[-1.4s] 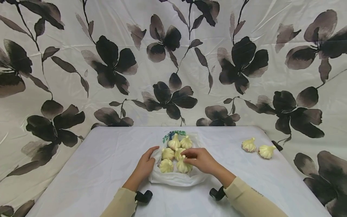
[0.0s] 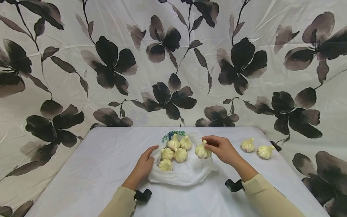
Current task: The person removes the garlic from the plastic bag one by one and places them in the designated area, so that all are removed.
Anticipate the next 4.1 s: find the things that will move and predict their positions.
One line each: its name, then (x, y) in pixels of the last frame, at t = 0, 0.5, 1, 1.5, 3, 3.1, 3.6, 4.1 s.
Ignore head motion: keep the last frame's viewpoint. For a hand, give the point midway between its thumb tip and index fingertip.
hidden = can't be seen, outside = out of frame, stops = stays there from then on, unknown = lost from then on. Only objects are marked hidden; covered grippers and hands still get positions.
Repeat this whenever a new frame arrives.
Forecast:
garlic bulb: (203, 151) (212, 150) (221, 149) (228, 150) (242, 151) (242, 150) (248, 150) (251, 153)
right hand: (197, 142) (206, 141) (215, 140) (223, 140) (237, 142) (238, 142) (244, 143) (248, 145)

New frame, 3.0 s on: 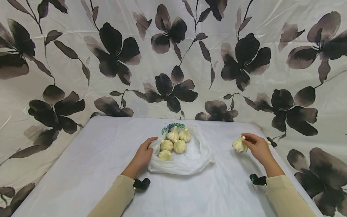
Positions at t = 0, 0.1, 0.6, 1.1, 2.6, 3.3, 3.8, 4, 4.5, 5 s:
garlic bulb: (240, 145) (241, 145) (246, 144) (249, 147) hidden (250, 149) stops
right hand: (236, 136) (237, 136) (242, 138) (246, 140) (220, 131) (201, 131) (192, 131) (188, 132) (179, 136) (173, 141)

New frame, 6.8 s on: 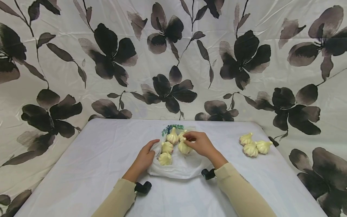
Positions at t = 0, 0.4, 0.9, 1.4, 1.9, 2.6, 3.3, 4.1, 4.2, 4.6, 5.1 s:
garlic bulb: (185, 147) (189, 145) (197, 142) (204, 137) (211, 135) (223, 134) (231, 136) (236, 142) stops
right hand: (178, 139) (183, 136) (191, 133) (202, 129) (209, 126) (219, 126) (228, 128) (233, 134) stops

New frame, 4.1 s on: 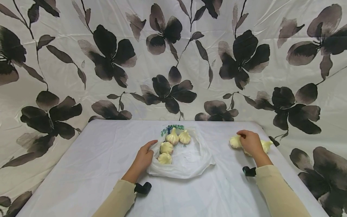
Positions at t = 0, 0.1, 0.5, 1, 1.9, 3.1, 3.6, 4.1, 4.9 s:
right hand: (233, 134) (233, 134) (232, 135) (234, 135) (226, 134) (197, 126) (189, 127) (183, 129) (177, 132)

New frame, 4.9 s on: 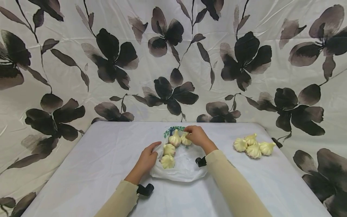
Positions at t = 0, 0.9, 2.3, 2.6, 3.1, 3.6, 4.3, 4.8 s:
garlic bulb: (187, 139) (187, 141) (201, 136) (207, 137) (217, 139) (225, 143) (235, 148) (240, 152)
right hand: (179, 133) (181, 133) (196, 129) (202, 129) (213, 131) (220, 135) (231, 141) (236, 145)

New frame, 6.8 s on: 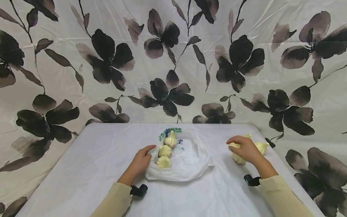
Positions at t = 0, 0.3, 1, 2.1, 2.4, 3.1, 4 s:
garlic bulb: (164, 162) (164, 162) (164, 162) (164, 162) (164, 162) (162, 162) (175, 156)
right hand: (223, 144) (216, 145) (199, 145) (168, 155) (164, 159) (159, 160) (170, 149)

